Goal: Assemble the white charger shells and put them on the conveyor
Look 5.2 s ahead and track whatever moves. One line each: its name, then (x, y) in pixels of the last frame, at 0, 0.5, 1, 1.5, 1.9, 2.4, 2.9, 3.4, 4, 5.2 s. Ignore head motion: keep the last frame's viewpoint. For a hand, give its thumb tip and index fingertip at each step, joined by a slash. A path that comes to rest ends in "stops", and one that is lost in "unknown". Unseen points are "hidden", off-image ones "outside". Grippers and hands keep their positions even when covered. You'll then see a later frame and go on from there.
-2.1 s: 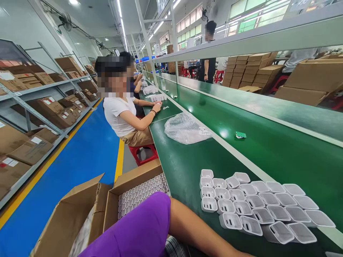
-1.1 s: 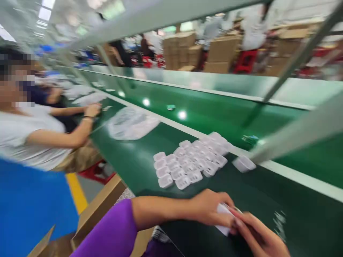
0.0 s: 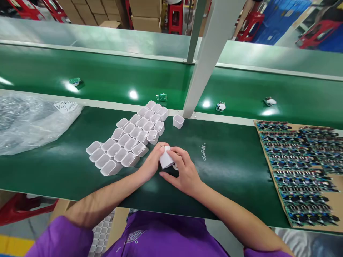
white charger shell: (166, 158) (206, 103) (192, 111) stops
white charger shell: (178, 121) (178, 121) (178, 121) (179, 122) (183, 131) (170, 150) (171, 158) (173, 157) (172, 156) (167, 159)
left hand: (165, 146)/(169, 150) (161, 142)/(168, 141) (172, 154)/(173, 152) (178, 132)/(186, 122) (184, 136)/(179, 125) (170, 152)/(172, 143) (168, 148)/(180, 146) (176, 157)/(179, 147) (179, 162)/(180, 148) (172, 152)/(172, 147)
right hand: (164, 170)/(165, 152) (202, 104)/(204, 93) (212, 140)/(206, 139) (207, 142)/(206, 145) (210, 146)/(209, 147) (182, 155)/(181, 155) (182, 155)/(181, 156) (184, 152)/(181, 155) (184, 156)/(178, 157) (175, 159)/(171, 153)

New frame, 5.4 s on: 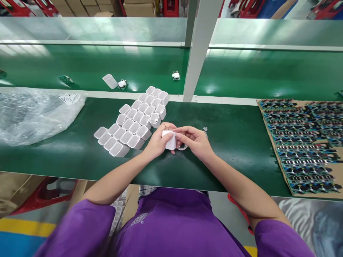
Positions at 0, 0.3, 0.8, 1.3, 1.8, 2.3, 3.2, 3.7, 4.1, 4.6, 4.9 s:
white charger shell: (170, 140) (170, 140) (169, 140) (169, 140) (168, 140) (168, 140) (169, 141) (171, 134) (208, 96) (205, 80) (201, 80)
left hand: (175, 132)/(174, 129) (176, 134)/(174, 130) (175, 135)/(174, 130) (175, 137)/(174, 131) (176, 138)/(174, 135) (176, 137)/(173, 135) (175, 138)/(172, 136) (171, 125)/(172, 122) (167, 121)/(174, 120) (171, 129)/(174, 127) (161, 125)/(157, 121)
right hand: (176, 135)/(173, 133) (175, 136)/(174, 134) (175, 138)/(172, 135) (175, 139)/(172, 136) (175, 140)/(173, 139) (174, 138)/(172, 137) (175, 140)/(173, 138) (171, 142)/(171, 125) (200, 103)/(204, 90) (204, 89)/(206, 71) (212, 123)/(207, 123)

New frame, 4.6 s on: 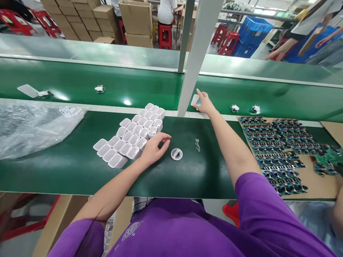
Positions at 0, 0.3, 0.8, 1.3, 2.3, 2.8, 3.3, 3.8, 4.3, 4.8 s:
white charger shell: (195, 101) (82, 96) stops
white charger shell: (153, 131) (154, 133) (166, 136) (170, 141) (174, 146) (173, 147) (171, 146) (169, 146) (170, 150) (168, 151)
left hand: (168, 141)/(170, 139) (159, 137)/(155, 134) (168, 142)/(162, 140) (171, 145)/(168, 135) (179, 153)/(174, 143) (180, 153)/(174, 145) (177, 154)/(171, 144) (170, 145)/(171, 141) (174, 147)/(171, 148) (172, 149)/(169, 149)
right hand: (195, 107)/(195, 94) (203, 136)/(198, 136) (202, 140)/(200, 143) (183, 142)/(180, 142) (182, 144)/(177, 144) (182, 145)/(178, 145) (181, 148)/(175, 143) (176, 146)/(171, 140) (175, 148)/(173, 147) (174, 150)/(171, 150)

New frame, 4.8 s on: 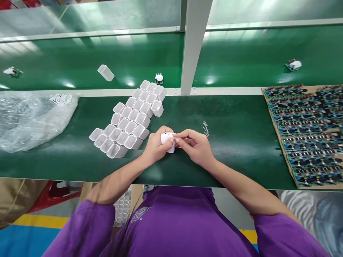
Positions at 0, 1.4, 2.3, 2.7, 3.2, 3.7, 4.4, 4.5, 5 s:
white charger shell: (168, 141) (175, 131) hidden hidden (65, 72) stops
white charger shell: (157, 108) (157, 108) (157, 108) (158, 110) (169, 120) (169, 129) (160, 120) stops
left hand: (173, 137)/(171, 137) (172, 125)/(179, 126) (163, 119)/(162, 121) (164, 120)/(164, 111) (168, 125)/(165, 126) (173, 134)/(170, 121) (154, 113)/(163, 116) stops
right hand: (175, 140)/(173, 138) (172, 143)/(173, 125) (207, 82)/(207, 83) (209, 120)/(204, 120) (206, 121)/(203, 123) (205, 122)/(204, 124) (210, 122)/(204, 124) (208, 122)/(201, 124) (185, 137)/(188, 110)

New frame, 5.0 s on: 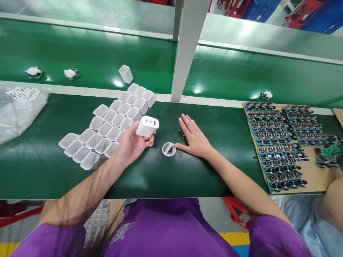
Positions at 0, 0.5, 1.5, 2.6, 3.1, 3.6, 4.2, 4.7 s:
white charger shell: (147, 126) (172, 172) (143, 139) (138, 120) (162, 144) (163, 145) (159, 143) (162, 147)
left hand: (141, 118)/(152, 122) (175, 175)/(175, 164) (141, 129)/(145, 134) (127, 114)/(139, 113) (160, 146)/(168, 135) (164, 149)/(166, 134) (165, 152)/(165, 134) (167, 155)/(165, 138)
right hand: (173, 145)/(177, 117) (162, 136)/(163, 112) (145, 134)/(137, 118) (166, 129)/(166, 133) (172, 141)/(171, 141) (172, 140)/(170, 141) (170, 145)/(166, 147) (173, 141)/(169, 141)

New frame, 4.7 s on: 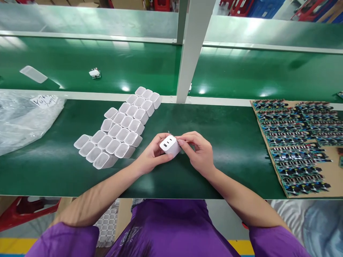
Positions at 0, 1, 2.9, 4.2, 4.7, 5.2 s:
white charger shell: (170, 146) (166, 144) (166, 149) hidden (171, 84) (171, 84)
right hand: (180, 140)/(176, 141) (178, 148)/(170, 141) (170, 155)/(169, 137) (173, 134)/(169, 132) (173, 134)/(173, 137) (175, 133)/(174, 136)

